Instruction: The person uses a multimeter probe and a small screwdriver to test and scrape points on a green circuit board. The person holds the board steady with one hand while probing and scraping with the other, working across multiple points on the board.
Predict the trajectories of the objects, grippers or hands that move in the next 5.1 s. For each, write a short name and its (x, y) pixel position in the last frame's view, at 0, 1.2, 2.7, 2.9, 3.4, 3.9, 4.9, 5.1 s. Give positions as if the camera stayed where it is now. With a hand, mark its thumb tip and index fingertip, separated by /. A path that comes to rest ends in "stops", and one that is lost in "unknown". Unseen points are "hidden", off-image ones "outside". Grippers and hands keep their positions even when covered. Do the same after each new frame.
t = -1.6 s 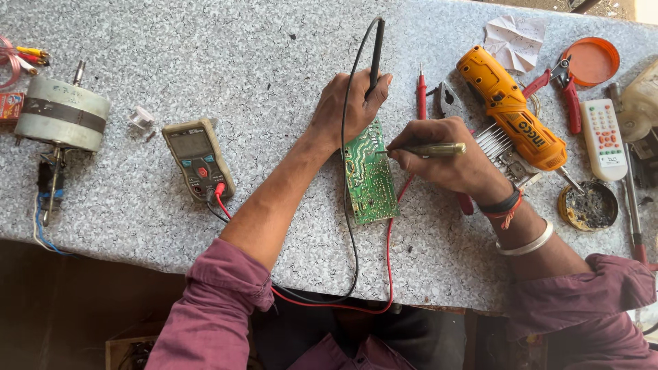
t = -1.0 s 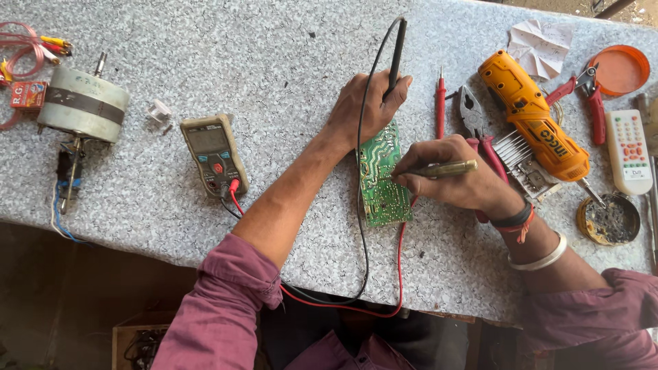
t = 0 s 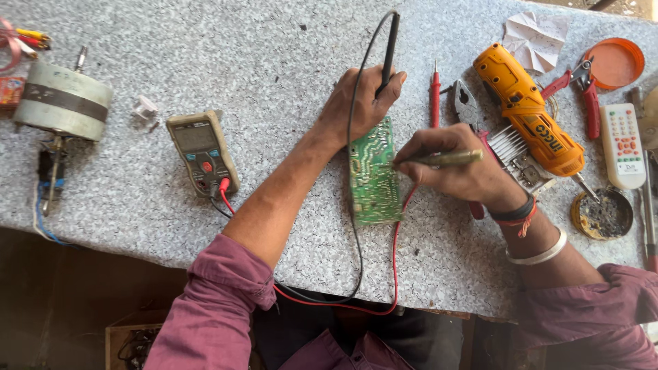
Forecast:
small yellowish tester screwdriver: (437, 159) (437, 155) (436, 149) (443, 144) (437, 142) stops
black multimeter probe: (390, 56) (377, 45) stops
green circuit board: (374, 172) (364, 164) stops
left hand: (404, 77)/(383, 97) (391, 68)/(374, 87) (390, 68)/(373, 89) (388, 65)/(375, 84) (391, 67)/(377, 85) stops
right hand: (405, 170)/(400, 163) (410, 170)/(398, 162) (406, 159)/(397, 153) (414, 146)/(401, 143) (408, 144)/(400, 135) (408, 144)/(399, 135) stops

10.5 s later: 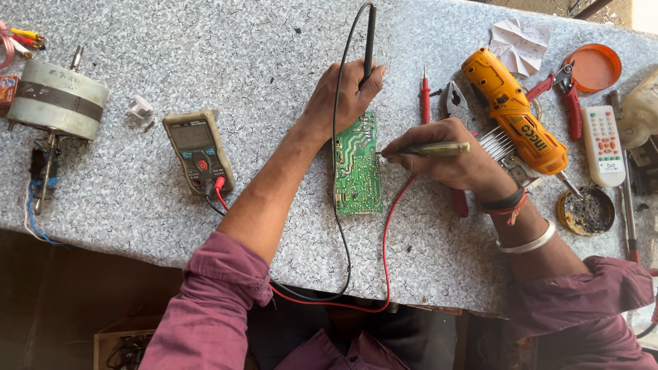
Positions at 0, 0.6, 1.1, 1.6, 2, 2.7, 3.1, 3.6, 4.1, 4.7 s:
small yellowish tester screwdriver: (424, 150) (423, 146) (422, 145) (423, 144) (424, 145) (423, 146) (404, 156) (378, 156) (372, 153) (383, 151)
black multimeter probe: (368, 48) (368, 47) (367, 46) (368, 46) (369, 47) (368, 48) (357, 53) (329, 53) (328, 52) (342, 55)
green circuit board: (357, 164) (357, 164) (357, 164) (356, 164) (356, 164) (356, 164) (346, 167) (325, 163) (325, 164) (337, 165)
left hand: (385, 70)/(369, 88) (385, 70)/(367, 91) (384, 70)/(371, 89) (386, 69)/(370, 88) (387, 68)/(370, 89) (386, 69)/(370, 90) (374, 70)/(358, 92) (349, 68)/(334, 87) (349, 69)/(334, 87) (362, 74)/(345, 93)
right hand: (399, 161)/(387, 151) (401, 154)/(387, 143) (399, 152)/(387, 141) (400, 151)/(387, 139) (400, 154)/(388, 143) (401, 155)/(387, 143) (376, 155)/(366, 135) (353, 165)/(354, 148) (350, 166)/(349, 138) (360, 165)/(360, 142)

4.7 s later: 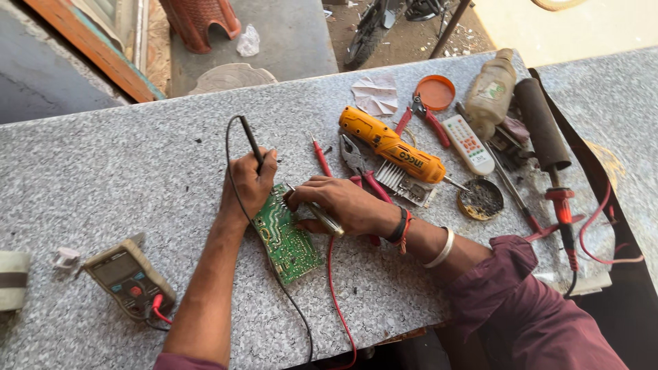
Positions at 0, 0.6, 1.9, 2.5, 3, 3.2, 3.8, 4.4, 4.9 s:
small yellowish tester screwdriver: (315, 210) (324, 212) (314, 210) (317, 210) (317, 210) (317, 212) (322, 212) (356, 184) (356, 188)
black multimeter probe: (253, 144) (256, 144) (243, 144) (249, 143) (251, 143) (251, 143) (255, 143) (271, 136) (269, 138)
green circuit board: (284, 235) (288, 235) (281, 232) (288, 231) (288, 232) (286, 233) (291, 233) (303, 231) (301, 231)
left hand: (275, 152)/(268, 172) (278, 151)/(270, 170) (269, 149)/(261, 171) (274, 147)/(268, 169) (276, 148)/(268, 171) (276, 150)/(267, 172) (275, 150)/(269, 169) (289, 146)/(284, 163) (289, 145)/(279, 165)
right hand: (299, 230)/(291, 209) (300, 227)/(298, 215) (297, 221)/(291, 208) (309, 222)/(296, 205) (309, 223)/(296, 206) (309, 223)/(296, 208) (312, 224)/(296, 205) (327, 189)/(322, 190) (335, 209)/(327, 211)

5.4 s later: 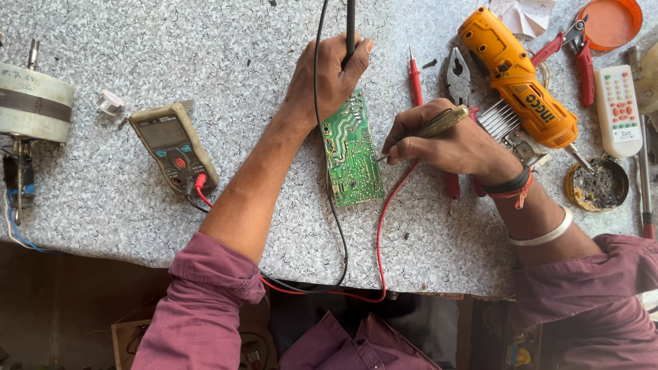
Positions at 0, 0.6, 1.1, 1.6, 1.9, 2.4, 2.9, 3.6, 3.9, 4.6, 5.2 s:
right hand: (396, 150)/(389, 152) (397, 152)/(391, 158) (396, 157)/(393, 157) (394, 156)/(392, 158) (395, 156)/(389, 158) (395, 155)/(391, 156) (391, 153)/(387, 151) (400, 166)/(390, 165) (397, 159)/(391, 159) (398, 156)/(392, 158) (394, 163)/(390, 164)

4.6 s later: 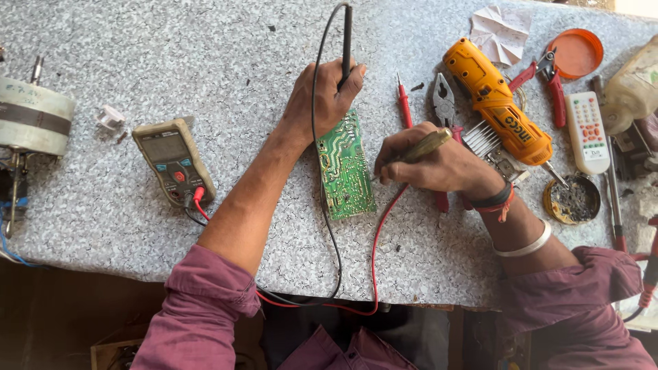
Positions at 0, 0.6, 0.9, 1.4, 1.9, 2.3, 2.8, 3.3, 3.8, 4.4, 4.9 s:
small yellowish tester screwdriver: (414, 152) (413, 156) (414, 152) (405, 155) (399, 154) (399, 153) (406, 153) (411, 152) (416, 150) (418, 145) (395, 160)
left hand: (365, 67)/(346, 92) (365, 69)/(350, 92) (364, 67)/(348, 91) (358, 69)/(340, 90) (356, 70)/(337, 94) (355, 69)/(339, 91) (359, 67)/(345, 84) (362, 69)/(354, 72) (365, 66)/(350, 87) (370, 67)/(355, 85) (371, 67)/(357, 83)
right hand: (390, 172)/(384, 173) (386, 178)/(382, 179) (388, 175)/(382, 174) (381, 178)/(373, 175) (377, 175)/(370, 173) (380, 175)/(373, 172) (382, 176)/(377, 174) (384, 173)/(380, 173) (387, 168)/(379, 164) (386, 162)/(381, 152) (379, 172)/(366, 161)

